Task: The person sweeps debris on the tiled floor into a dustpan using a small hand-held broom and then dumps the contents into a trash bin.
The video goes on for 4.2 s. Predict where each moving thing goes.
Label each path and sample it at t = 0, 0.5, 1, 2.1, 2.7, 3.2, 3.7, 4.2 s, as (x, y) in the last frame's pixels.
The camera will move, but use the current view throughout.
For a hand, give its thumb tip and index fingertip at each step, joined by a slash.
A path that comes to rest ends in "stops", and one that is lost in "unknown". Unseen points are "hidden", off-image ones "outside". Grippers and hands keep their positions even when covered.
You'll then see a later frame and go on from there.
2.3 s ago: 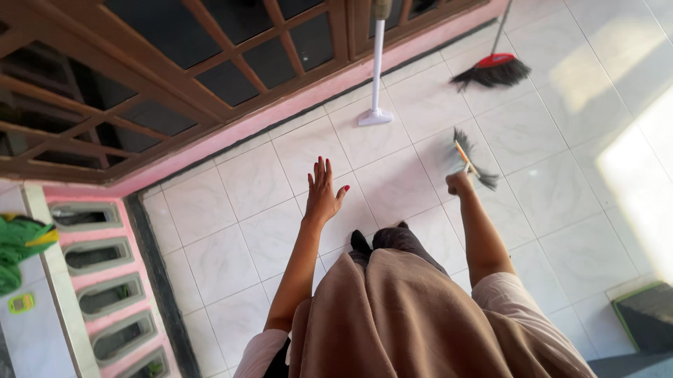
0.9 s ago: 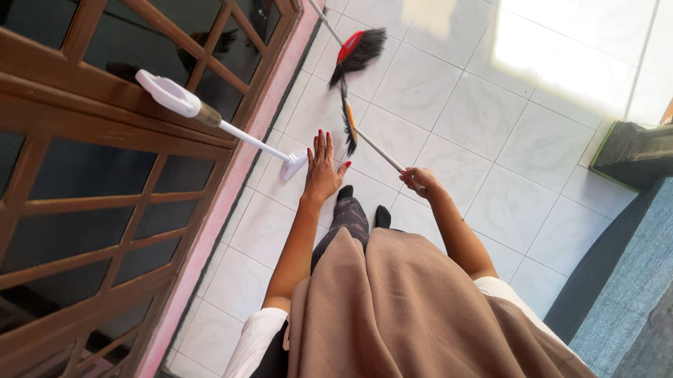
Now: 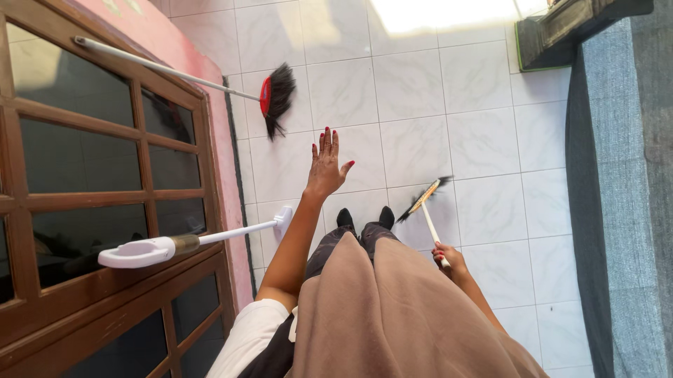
broom with orange head, black bristles and white handle: (425, 207) (428, 114) (474, 200) (549, 175) (575, 84) (547, 63) (615, 5) outside
left hand: (353, 163)/(332, 131) (388, 147)/(377, 110) (408, 143)/(400, 105) (510, 112)/(504, 73) (532, 75)/(527, 34) (559, 12)/outside outside outside
right hand: (433, 237)/(432, 241) (433, 175)/(431, 177) (456, 210)/(456, 210) (531, 176)/(533, 177) (563, 142)/(562, 146) (554, 90)/(552, 92) (591, 48)/(592, 51) outside

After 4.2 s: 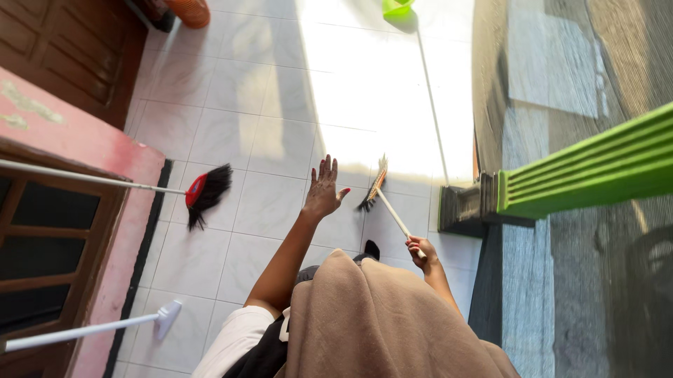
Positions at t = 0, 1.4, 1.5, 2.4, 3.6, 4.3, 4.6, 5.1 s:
broom with orange head, black bristles and white handle: (382, 196) (350, 315) (349, 293) (352, 256) (304, 205) (271, 253) (263, 227) (228, 272)
left hand: (349, 190)/(333, 159) (323, 311)/(285, 321) (328, 327)/(290, 341) (358, 290)/(325, 311) (272, 306)/(235, 328) (244, 321)/(205, 344) (237, 312)/(199, 332) (196, 292)/(154, 312)
right hand: (409, 232)/(409, 237) (400, 283)/(399, 283) (390, 270)/(396, 271) (378, 237)/(382, 236) (328, 226)/(332, 228) (299, 237)/(302, 235) (303, 242)/(306, 240) (254, 223)/(258, 222)

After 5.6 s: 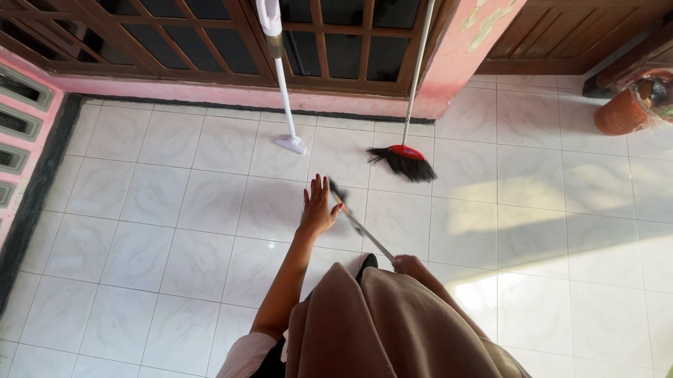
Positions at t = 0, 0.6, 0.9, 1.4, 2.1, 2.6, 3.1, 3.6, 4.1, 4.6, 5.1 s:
broom with orange head, black bristles and white handle: (351, 218) (434, 214) (481, 219) (497, 238) (454, 298) (529, 228) (535, 227) (546, 180) (617, 188) (596, 135) (617, 116)
left hand: (342, 207)/(323, 179) (367, 186)/(353, 155) (417, 163)/(415, 128) (485, 161)/(500, 129) (519, 192)/(547, 168) (511, 172)/(534, 146) (532, 154)/(548, 123) (568, 166)/(574, 134) (584, 132)/(590, 101) (625, 93)/(635, 63) (643, 77)/(653, 47)
right hand: (392, 255)/(394, 260) (449, 240)/(448, 243) (465, 252)/(463, 251) (464, 253)/(459, 255) (460, 292)/(458, 294) (477, 253)/(474, 254) (498, 244)/(494, 248) (548, 229)/(542, 229) (575, 221)/(575, 223) (590, 167)/(584, 168) (599, 153)/(597, 159)

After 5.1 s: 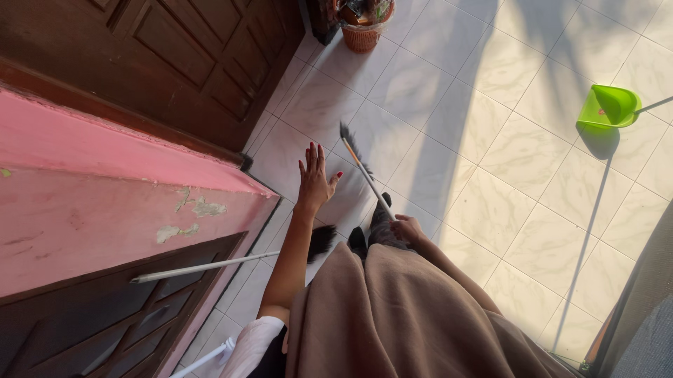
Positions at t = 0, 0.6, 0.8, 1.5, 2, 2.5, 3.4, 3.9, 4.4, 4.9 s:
broom with orange head, black bristles and white handle: (364, 171) (431, 111) (425, 85) (445, 23) outside outside outside outside outside outside
left hand: (341, 174)/(317, 146) (357, 114)/(335, 85) (367, 86)/(345, 56) outside outside outside outside outside outside outside
right hand: (391, 220)/(394, 213) (423, 144)/(422, 147) (423, 129)/(424, 131) (420, 61)/(420, 63) (418, 25)/(417, 27) outside outside outside outside outside

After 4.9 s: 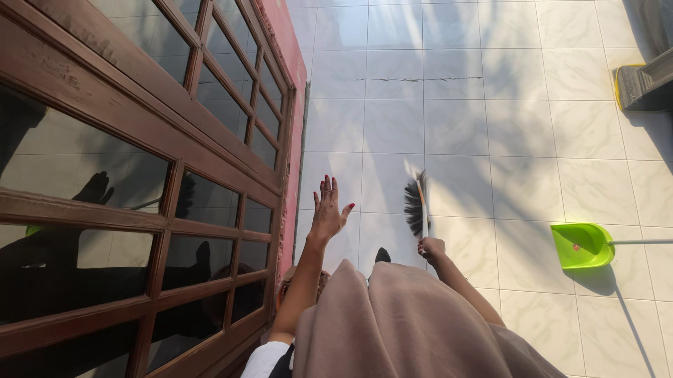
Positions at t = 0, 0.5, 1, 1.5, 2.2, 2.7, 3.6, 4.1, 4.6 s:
broom with orange head, black bristles and white handle: (422, 206) (350, 178) (404, 146) (328, 104) (337, 45) (414, 30) (451, 16) (484, 56) (446, 60)
left hand: (353, 205)/(331, 178) (359, 175)/(337, 148) (332, 118)/(313, 92) (321, 90)/(305, 65) (336, 37)/(321, 12) (360, 7)/outside outside outside (474, 4)/outside
right hand: (416, 238)/(414, 240) (380, 202)/(380, 200) (389, 173)/(389, 175) (354, 128)/(354, 129) (361, 78)/(360, 79) (396, 54)/(395, 55) (445, 35)/(443, 37) (440, 56)/(437, 56) (423, 83)/(420, 84)

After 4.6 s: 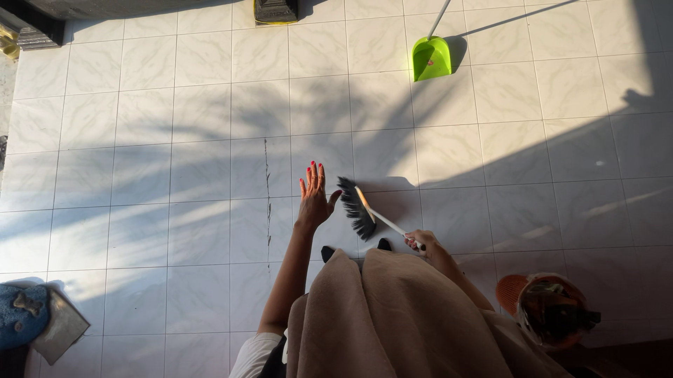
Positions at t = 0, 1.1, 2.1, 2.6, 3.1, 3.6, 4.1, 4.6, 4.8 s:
broom with orange head, black bristles and white handle: (369, 210) (306, 163) (279, 104) (281, 34) (279, 38) outside outside outside outside
left hand: (342, 193)/(320, 165) (275, 156)/(251, 130) (221, 99)/(196, 75) (229, 44)/(206, 19) (230, 6)/outside outside outside outside outside
right hand: (407, 235)/(405, 238) (329, 183)/(329, 186) (293, 123)/(295, 126) (287, 79)/(288, 80) (290, 65)/(291, 68) (265, 11)/(266, 15) (257, 6)/(257, 10) outside outside

